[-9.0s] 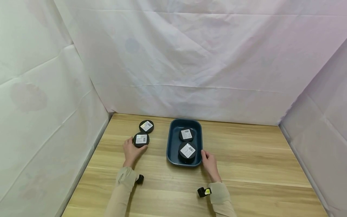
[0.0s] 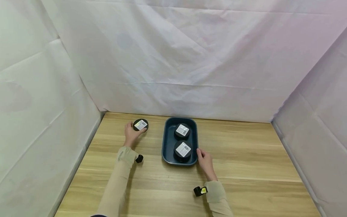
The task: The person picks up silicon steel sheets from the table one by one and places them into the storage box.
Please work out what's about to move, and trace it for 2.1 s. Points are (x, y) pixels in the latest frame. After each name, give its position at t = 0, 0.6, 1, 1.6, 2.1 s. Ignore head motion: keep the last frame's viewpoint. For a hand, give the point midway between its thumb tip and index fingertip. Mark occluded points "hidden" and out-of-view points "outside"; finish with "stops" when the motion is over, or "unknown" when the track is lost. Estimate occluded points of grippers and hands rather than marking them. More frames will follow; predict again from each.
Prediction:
black round disc with white label: (140, 125) (141, 125) (142, 124) (149, 122) hidden
left hand: (138, 126) (140, 126) (140, 126) (148, 123) unknown

